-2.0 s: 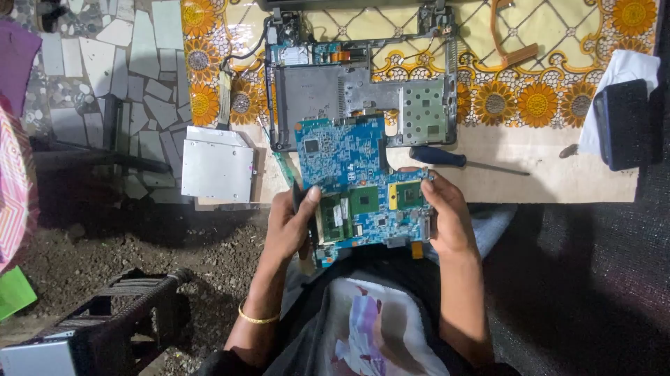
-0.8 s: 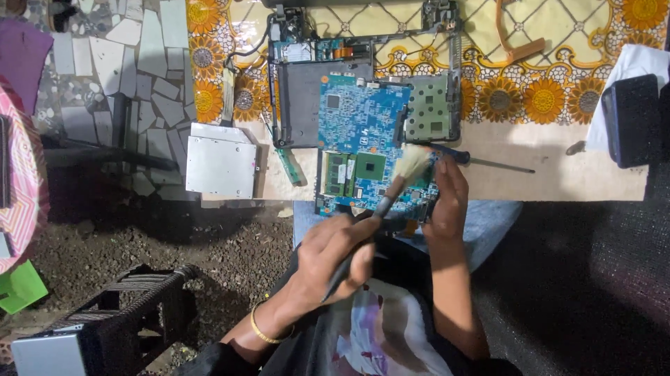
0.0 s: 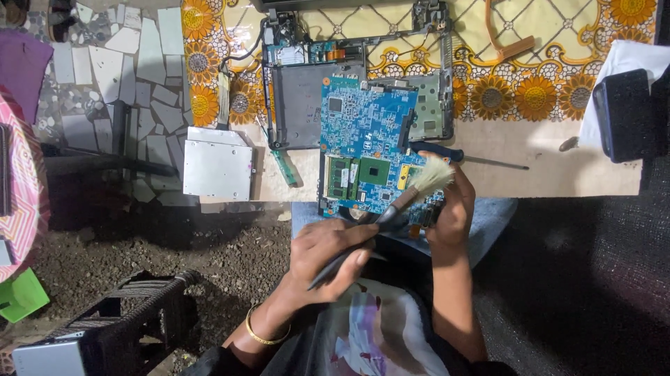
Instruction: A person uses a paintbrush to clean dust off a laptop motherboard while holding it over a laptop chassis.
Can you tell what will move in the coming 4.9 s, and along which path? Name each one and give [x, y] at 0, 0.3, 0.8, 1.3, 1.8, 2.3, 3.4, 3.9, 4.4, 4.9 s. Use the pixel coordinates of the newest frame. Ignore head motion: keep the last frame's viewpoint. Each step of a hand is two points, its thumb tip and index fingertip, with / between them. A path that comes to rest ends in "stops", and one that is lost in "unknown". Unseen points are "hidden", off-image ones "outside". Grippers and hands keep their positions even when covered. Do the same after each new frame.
blue laptop motherboard: [375, 150] [379, 152] [379, 157] [396, 155] [411, 147] [409, 152] [417, 136] [412, 114] [404, 108] [413, 105]
black-handled paintbrush: [383, 219] [377, 240] [376, 228] [361, 225] [361, 251] [332, 210] [362, 207] [390, 231] [399, 214] [387, 206]
left hand: [365, 253]/[380, 233] [357, 260]/[370, 253] [356, 254]/[371, 240] [341, 254]/[338, 262] [356, 277]/[348, 282] [322, 234]/[324, 223] [358, 236]/[365, 221] [372, 248]/[382, 239] [386, 246]/[385, 233] [377, 232]/[379, 234]
right hand: [457, 174]/[434, 159] [451, 174]/[427, 160] [455, 176]/[431, 162] [464, 177]/[441, 162] [477, 174]/[457, 158] [473, 178]/[455, 162] [484, 164]/[469, 147] [478, 148]/[468, 132] [469, 139]/[449, 126] [482, 138]/[461, 121]

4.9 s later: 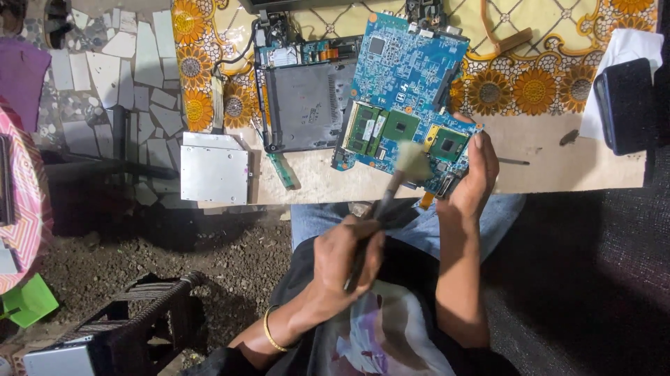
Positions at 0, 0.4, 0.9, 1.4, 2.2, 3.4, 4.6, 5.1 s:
blue laptop motherboard: [407, 104] [402, 113] [398, 122] [398, 122] [401, 88] [383, 112] [378, 110] [385, 107]
black-handled paintbrush: [382, 209] [410, 234] [393, 221] [363, 211] [289, 188] [306, 99] [367, 163] [410, 155]
left hand: [373, 235]/[376, 238] [398, 267]/[396, 257] [387, 254]/[396, 245] [361, 241]/[353, 251] [278, 196]/[285, 194] [300, 130]/[310, 116] [367, 188]/[378, 174] [407, 181]/[417, 161]
right hand: [478, 136]/[457, 119] [468, 147]/[454, 143] [469, 153]/[444, 142] [465, 150]/[448, 132] [446, 105]/[443, 91] [429, 111]/[430, 109] [449, 104]/[436, 112] [454, 100]/[434, 108]

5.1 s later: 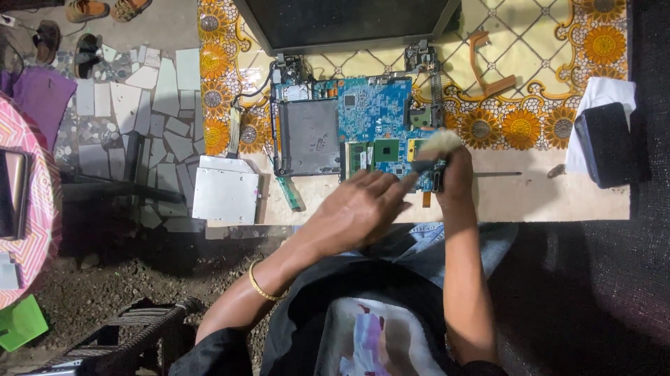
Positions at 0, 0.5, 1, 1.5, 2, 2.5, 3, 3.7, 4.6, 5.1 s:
blue laptop motherboard: [386, 136] [383, 139] [391, 136] [391, 138] [389, 140] [403, 135] [397, 139] [403, 134] [403, 115] [413, 104]
black-handled paintbrush: [408, 175] [378, 148] [358, 155] [355, 135] [347, 143] [309, 164] [295, 180] [305, 183] [417, 216] [441, 236]
left hand: [406, 198]/[415, 181] [372, 176]/[380, 159] [318, 148]/[342, 149] [323, 144]/[346, 141] [348, 171]/[349, 159] [265, 152]/[287, 165] [252, 168]/[279, 181] [261, 162]/[288, 180] [416, 236]/[413, 228] [448, 260]/[447, 247]
right hand: [449, 131]/[431, 138] [439, 138]/[428, 140] [443, 136]/[436, 142] [444, 138]/[438, 151] [439, 136]/[430, 148] [457, 128]/[442, 136] [459, 134]/[448, 138] [457, 132]/[445, 134] [454, 120]/[454, 114] [455, 133]/[450, 120]

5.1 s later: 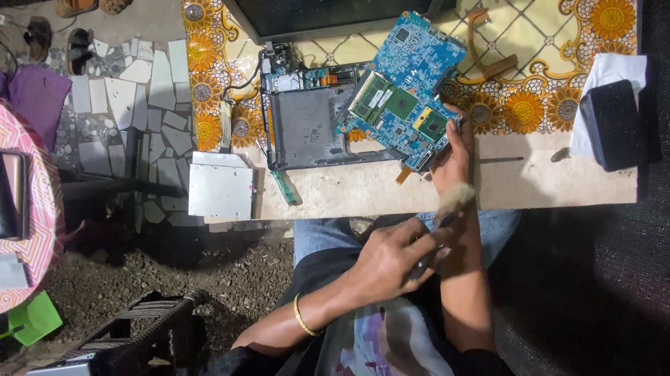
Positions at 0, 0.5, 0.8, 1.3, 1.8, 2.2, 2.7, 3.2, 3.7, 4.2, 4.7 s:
blue laptop motherboard: [408, 91] [413, 87] [415, 83] [408, 93] [404, 94] [404, 103] [399, 103] [403, 101] stops
black-handled paintbrush: [438, 230] [433, 231] [425, 201] [413, 207] [388, 181] [361, 166] [391, 198] [347, 188] [317, 191] [321, 187] [407, 209]
left hand: [445, 254]/[445, 241] [446, 260]/[441, 241] [437, 227]/[434, 214] [410, 227]/[419, 215] [391, 204]/[394, 194] [368, 190]/[370, 171] [394, 215]/[396, 207] [348, 205]/[349, 199] [305, 201]/[318, 198] [295, 199]/[313, 193] [417, 226]/[416, 228]
right hand: [453, 120]/[447, 106] [454, 120]/[452, 107] [457, 118]/[460, 101] [462, 119]/[463, 106] [459, 122]/[448, 109] [467, 124]/[461, 110] [461, 122]/[451, 112] [459, 120]/[447, 111] [461, 118]/[447, 110] [460, 117]/[448, 108] [473, 117]/[461, 109]

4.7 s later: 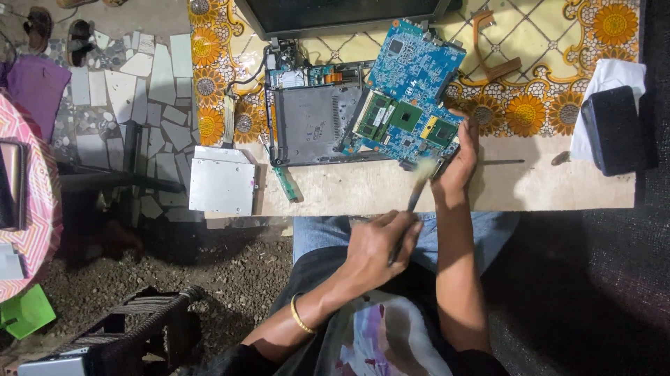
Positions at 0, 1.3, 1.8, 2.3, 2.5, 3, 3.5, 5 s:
blue laptop motherboard: [410, 100] [412, 99] [408, 100] [408, 101] [408, 99] [406, 103] [403, 106] [391, 129]
black-handled paintbrush: [410, 209] [395, 205] [383, 175] [389, 160] [389, 161] [420, 178] [437, 158] [363, 144]
left hand: [420, 226]/[419, 228] [396, 214]/[400, 212] [401, 176]/[396, 169] [399, 171]/[396, 161] [400, 175]/[399, 165] [425, 193]/[430, 185] [434, 184]/[444, 179] [355, 159]/[372, 145]
right hand: [477, 120]/[465, 111] [477, 123]/[466, 117] [472, 124]/[463, 120] [468, 122]/[454, 113] [465, 119]/[454, 111] [468, 124]/[455, 114] [455, 128]/[452, 110] [454, 122]/[431, 131]

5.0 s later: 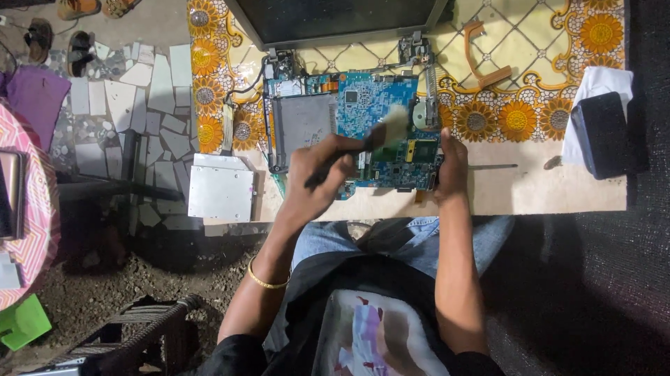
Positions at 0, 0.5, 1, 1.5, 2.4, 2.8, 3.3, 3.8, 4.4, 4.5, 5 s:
black-handled paintbrush: [358, 146] [336, 112] [366, 128] [335, 126] [377, 174] [338, 156] [331, 133] [383, 130] [382, 138] [377, 136] [314, 117]
left hand: [350, 161]/[368, 147] [335, 144]/[344, 119] [362, 159]/[377, 143] [340, 151]/[351, 137] [369, 182]/[382, 178] [343, 171]/[349, 169] [333, 158]/[344, 147] [382, 160]/[394, 148] [379, 164]/[395, 151] [373, 163]/[388, 152] [307, 129]/[321, 124]

